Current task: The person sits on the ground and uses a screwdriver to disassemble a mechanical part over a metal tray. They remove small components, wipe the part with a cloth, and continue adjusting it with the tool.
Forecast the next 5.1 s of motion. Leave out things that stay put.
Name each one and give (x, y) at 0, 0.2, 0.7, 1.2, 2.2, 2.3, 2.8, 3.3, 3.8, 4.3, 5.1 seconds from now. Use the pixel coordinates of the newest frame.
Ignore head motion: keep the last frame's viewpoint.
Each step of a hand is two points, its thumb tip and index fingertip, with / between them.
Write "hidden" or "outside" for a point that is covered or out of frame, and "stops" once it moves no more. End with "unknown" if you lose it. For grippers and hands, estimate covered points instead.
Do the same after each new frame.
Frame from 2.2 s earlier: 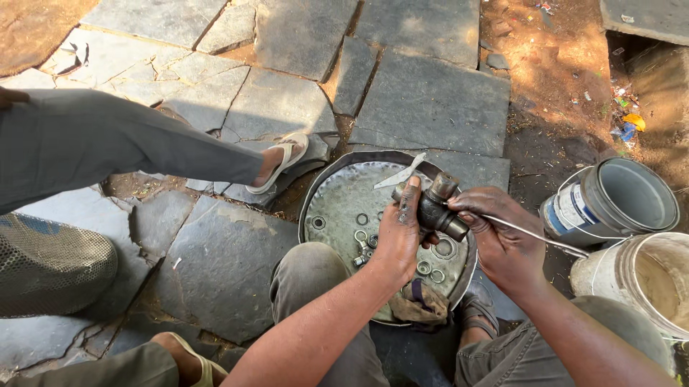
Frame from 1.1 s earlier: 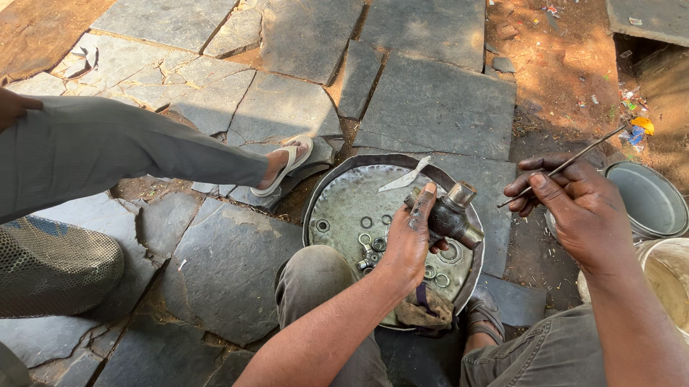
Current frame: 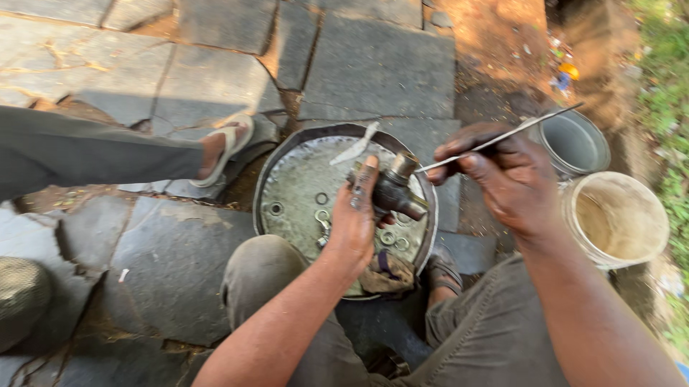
metal universal joint cross: (390, 192) (392, 193) (389, 191) (388, 190) (386, 216) (385, 214) (382, 215) (381, 213) (384, 217) (381, 200) (390, 184)
thin metal screwdriver rod: (500, 138) (482, 147) (468, 172) (480, 176) (457, 191) (479, 173) (472, 165) (467, 166) (471, 202) (495, 195) (399, 251)
left hand: (371, 162)/(381, 177) (377, 164)/(388, 177) (371, 161)/(382, 185) (369, 160)/(377, 184) (400, 180)/(382, 206) (399, 178)/(384, 207) (400, 179)/(375, 202) (392, 179)/(370, 205) (386, 174)/(377, 208) (367, 165)/(375, 188) (386, 172)/(384, 173)
right hand: (466, 160)/(459, 149) (450, 168)/(441, 159) (438, 180)/(432, 171) (436, 181)/(431, 176) (428, 194)/(424, 188) (437, 189)/(433, 183) (437, 184)/(431, 181) (433, 188)/(425, 185) (427, 213)/(424, 206) (437, 201)/(437, 194) (395, 252)/(367, 232)

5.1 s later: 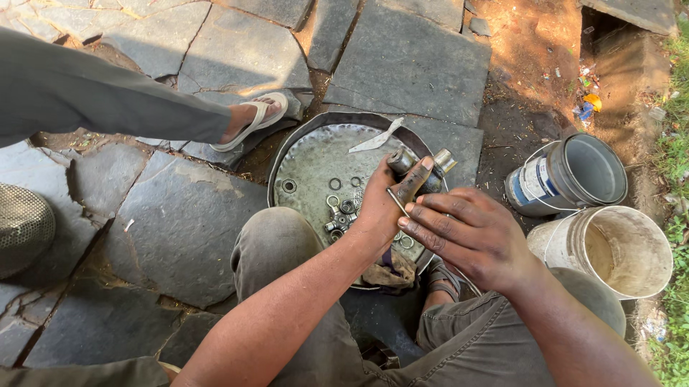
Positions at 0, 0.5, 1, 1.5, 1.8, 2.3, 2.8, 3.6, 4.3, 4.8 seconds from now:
metal universal joint cross: (424, 176) (423, 176) (424, 175) (400, 192) (404, 206) (403, 223) (398, 229) (390, 227) (390, 230) (386, 210)
thin metal screwdriver rod: (433, 243) (446, 239) (485, 207) (524, 166) (502, 168) (511, 171) (498, 169) (486, 179) (484, 181) (487, 216)
left hand: (424, 164)/(418, 165) (422, 160)/(418, 160) (422, 156)/(418, 160) (381, 149)/(402, 161) (393, 156)/(418, 200) (411, 166)/(423, 203) (408, 168)/(411, 212) (401, 169)/(405, 215) (402, 171)/(410, 213) (386, 160)/(402, 195)
right hand: (428, 243)/(404, 218) (423, 238)/(415, 217) (460, 202)/(449, 198) (502, 173)/(495, 166) (488, 176)/(479, 163) (461, 195)/(461, 181) (451, 196)/(448, 190) (440, 204)/(433, 197) (439, 200)/(433, 193) (433, 215)/(433, 209)

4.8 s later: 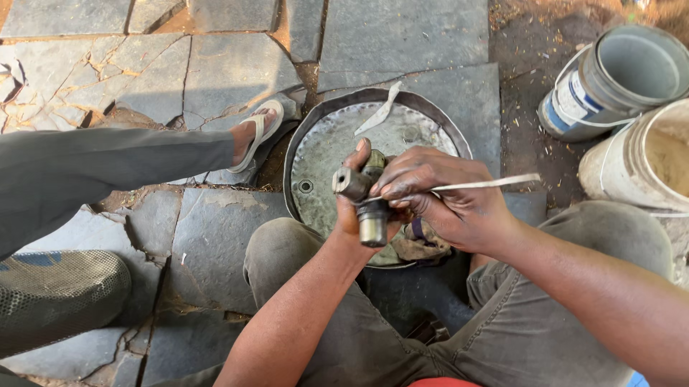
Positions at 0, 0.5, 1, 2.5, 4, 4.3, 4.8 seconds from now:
metal universal joint cross: (368, 197) (380, 179) (387, 166) (375, 158) (387, 195) stops
thin metal screwdriver rod: (454, 187) (455, 185) (447, 171) (455, 160) (462, 140) (462, 120) (450, 139)
left hand: (356, 145)/(380, 178) (349, 138)/(376, 151) (345, 131)/(384, 148) (362, 135)/(365, 140) (383, 158)/(384, 171) (385, 161)/(387, 168) (388, 158)/(390, 164)
right hand: (398, 200)/(394, 195) (401, 184)/(396, 179) (397, 174)/(396, 167) (410, 160)/(404, 150) (418, 172)/(415, 172) (425, 155)/(419, 155) (416, 167)/(411, 167)

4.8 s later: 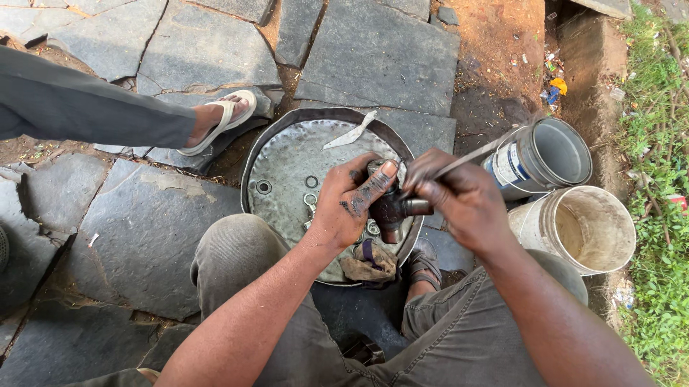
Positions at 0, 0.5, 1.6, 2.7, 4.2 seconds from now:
metal universal joint cross: (388, 206) (389, 202) (386, 214) (348, 230) (362, 199)
thin metal screwdriver rod: (458, 163) (480, 149) (448, 175) (460, 283) (459, 184)
left hand: (395, 169)/(389, 176) (388, 170)/(391, 177) (392, 175)/(391, 182) (362, 163)/(378, 221) (350, 147)/(381, 183)
right hand: (421, 182)/(414, 182) (428, 173)/(423, 174) (418, 198)/(413, 193) (405, 257)/(398, 241) (421, 202)/(406, 202)

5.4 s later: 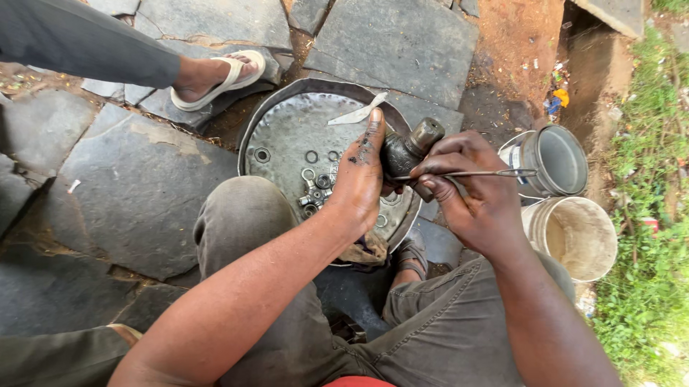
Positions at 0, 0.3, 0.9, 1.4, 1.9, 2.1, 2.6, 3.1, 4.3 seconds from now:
metal universal joint cross: (403, 156) (414, 145) (409, 144) (408, 146) (407, 148) (404, 149) (398, 152) (380, 144) (396, 124)
thin metal screwdriver rod: (465, 174) (505, 129) (525, 134) (510, 148) (511, 155) (513, 175) (496, 139) (478, 145) (442, 156)
left hand: (377, 118)/(393, 137) (402, 132)/(400, 123) (401, 132)/(394, 125) (396, 126)/(393, 125) (395, 124)/(400, 128) (394, 125)/(395, 126) (386, 129)/(386, 127) (353, 112)/(374, 122) (370, 118)/(370, 105)
right hand: (435, 175)/(433, 167) (476, 137)/(464, 135) (484, 138)/(479, 134) (465, 144)/(459, 140) (464, 151)/(461, 146) (457, 163)/(454, 159) (468, 145)/(457, 142) (450, 146)/(436, 149) (434, 153)/(414, 151)

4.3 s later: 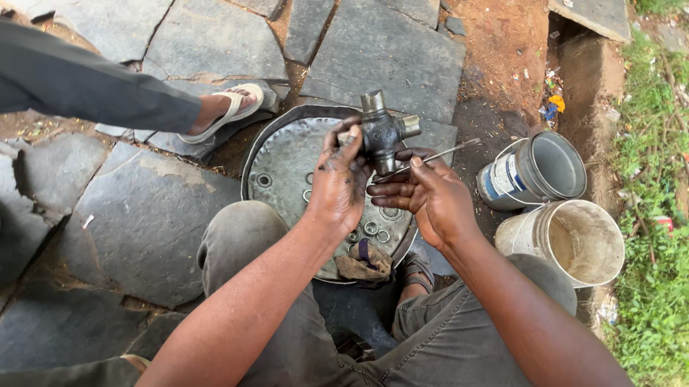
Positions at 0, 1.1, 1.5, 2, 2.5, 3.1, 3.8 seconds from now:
metal universal joint cross: (380, 133) (379, 166) (376, 166) (379, 165) (364, 176) (360, 178) (368, 191)
thin metal screwdriver rod: (426, 160) (469, 180) (477, 152) (460, 160) (456, 162) (457, 178) (455, 192)
left hand: (354, 130)/(355, 118) (365, 134)/(378, 148) (360, 133)/(375, 143) (362, 134)/(378, 146) (343, 139)/(368, 155) (349, 132)/(373, 168) (367, 148)/(387, 178)
right hand: (418, 158)/(400, 158) (437, 177)/(429, 170) (450, 159)/(437, 157) (446, 162)/(436, 160) (438, 167)/(424, 164) (441, 179)/(430, 167) (421, 198)/(410, 191)

